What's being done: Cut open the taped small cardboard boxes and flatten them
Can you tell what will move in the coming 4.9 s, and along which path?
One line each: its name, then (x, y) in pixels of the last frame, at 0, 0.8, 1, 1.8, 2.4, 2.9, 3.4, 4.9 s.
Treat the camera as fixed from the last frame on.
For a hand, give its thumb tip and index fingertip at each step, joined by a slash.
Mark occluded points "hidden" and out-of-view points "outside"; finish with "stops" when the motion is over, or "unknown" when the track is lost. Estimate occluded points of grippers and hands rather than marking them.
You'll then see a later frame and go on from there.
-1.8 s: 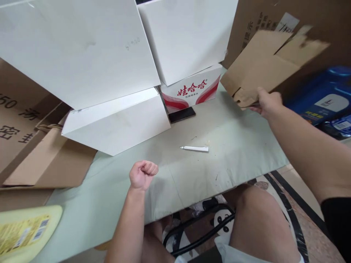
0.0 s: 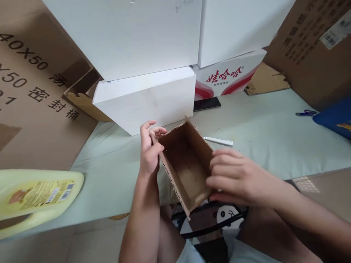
small taped cardboard box: (185, 167) (178, 144) (193, 143) (192, 158) (214, 153) (211, 153) (217, 152) (217, 176)
white utility knife: (219, 141) hidden hidden (219, 140) (258, 155) (244, 167) (278, 156) (270, 130)
left hand: (167, 142)/(159, 123) (147, 127)/(158, 126) (174, 136)/(186, 155) (184, 147)/(186, 141) (205, 152)/(202, 143) (204, 153)/(200, 144) (207, 154)/(204, 144) (223, 181)/(215, 155)
right hand: (204, 192)/(209, 188) (220, 159)/(218, 133) (221, 156)/(223, 141) (216, 145)/(217, 133) (240, 146)/(240, 156) (229, 158)/(226, 165) (280, 186)/(271, 172) (252, 127)/(252, 123)

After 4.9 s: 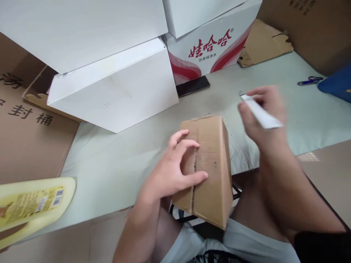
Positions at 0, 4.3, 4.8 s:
small taped cardboard box: (204, 168) (201, 141) (204, 146)
white utility knife: (259, 111) (243, 128) (243, 128)
left hand: (206, 176)/(198, 147) (141, 135)/(156, 126) (140, 142)/(153, 126)

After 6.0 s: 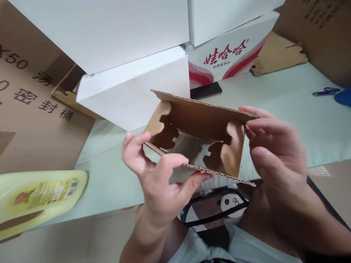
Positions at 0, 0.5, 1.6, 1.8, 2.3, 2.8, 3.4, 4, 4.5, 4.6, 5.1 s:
small taped cardboard box: (196, 137) (201, 140) (199, 142) (198, 142) (198, 142) (196, 146) (195, 147) (195, 147) (192, 148) stops
left hand: (207, 172)/(187, 165) (217, 179)/(198, 168) (207, 169)/(194, 163) (207, 168)/(196, 163) (207, 169)/(195, 162) (194, 161)/(194, 151) (195, 157)/(192, 145) (195, 157)/(192, 147) (192, 155)/(192, 148) (192, 154)/(191, 147) (194, 153)/(175, 153)
right hand: (245, 147)/(241, 129) (233, 144)/(224, 133) (236, 156)/(222, 143) (234, 155)/(221, 144) (232, 155)/(221, 147) (226, 163)/(216, 159) (224, 165)/(213, 158) (224, 165)/(214, 160) (220, 165)/(212, 162) (221, 165)/(212, 162) (232, 169)/(237, 158)

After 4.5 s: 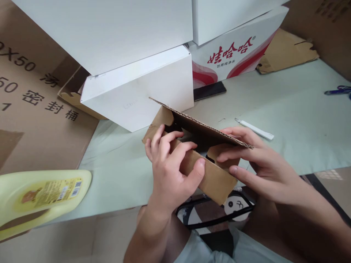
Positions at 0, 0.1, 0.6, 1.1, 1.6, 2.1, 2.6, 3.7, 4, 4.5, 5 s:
small taped cardboard box: (196, 150) (197, 149) (195, 151) (192, 150) (193, 150) (185, 147) (184, 148) (185, 142) (191, 137) (192, 141) (193, 145)
left hand: (196, 157)/(196, 150) (196, 156)/(195, 149) (198, 156)/(179, 155) (188, 152)/(170, 137) (161, 135)/(155, 124) (152, 133)/(145, 125) unknown
right hand: (226, 168)/(217, 165) (227, 168)/(218, 165) (238, 173)/(245, 162) (220, 173)/(212, 165) (222, 166)/(215, 156) (222, 158)/(224, 129) (220, 146)/(219, 115) (225, 127)/(219, 116) (219, 128)/(210, 129) (222, 131)/(213, 126) (225, 134)/(215, 127)

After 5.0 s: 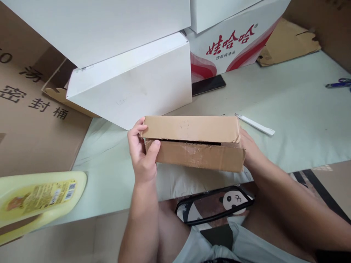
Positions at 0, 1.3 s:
small taped cardboard box: (192, 142) (178, 134)
left hand: (160, 141)/(146, 127) (136, 133)/(130, 130)
right hand: (226, 130)/(214, 123) (228, 147)/(209, 114)

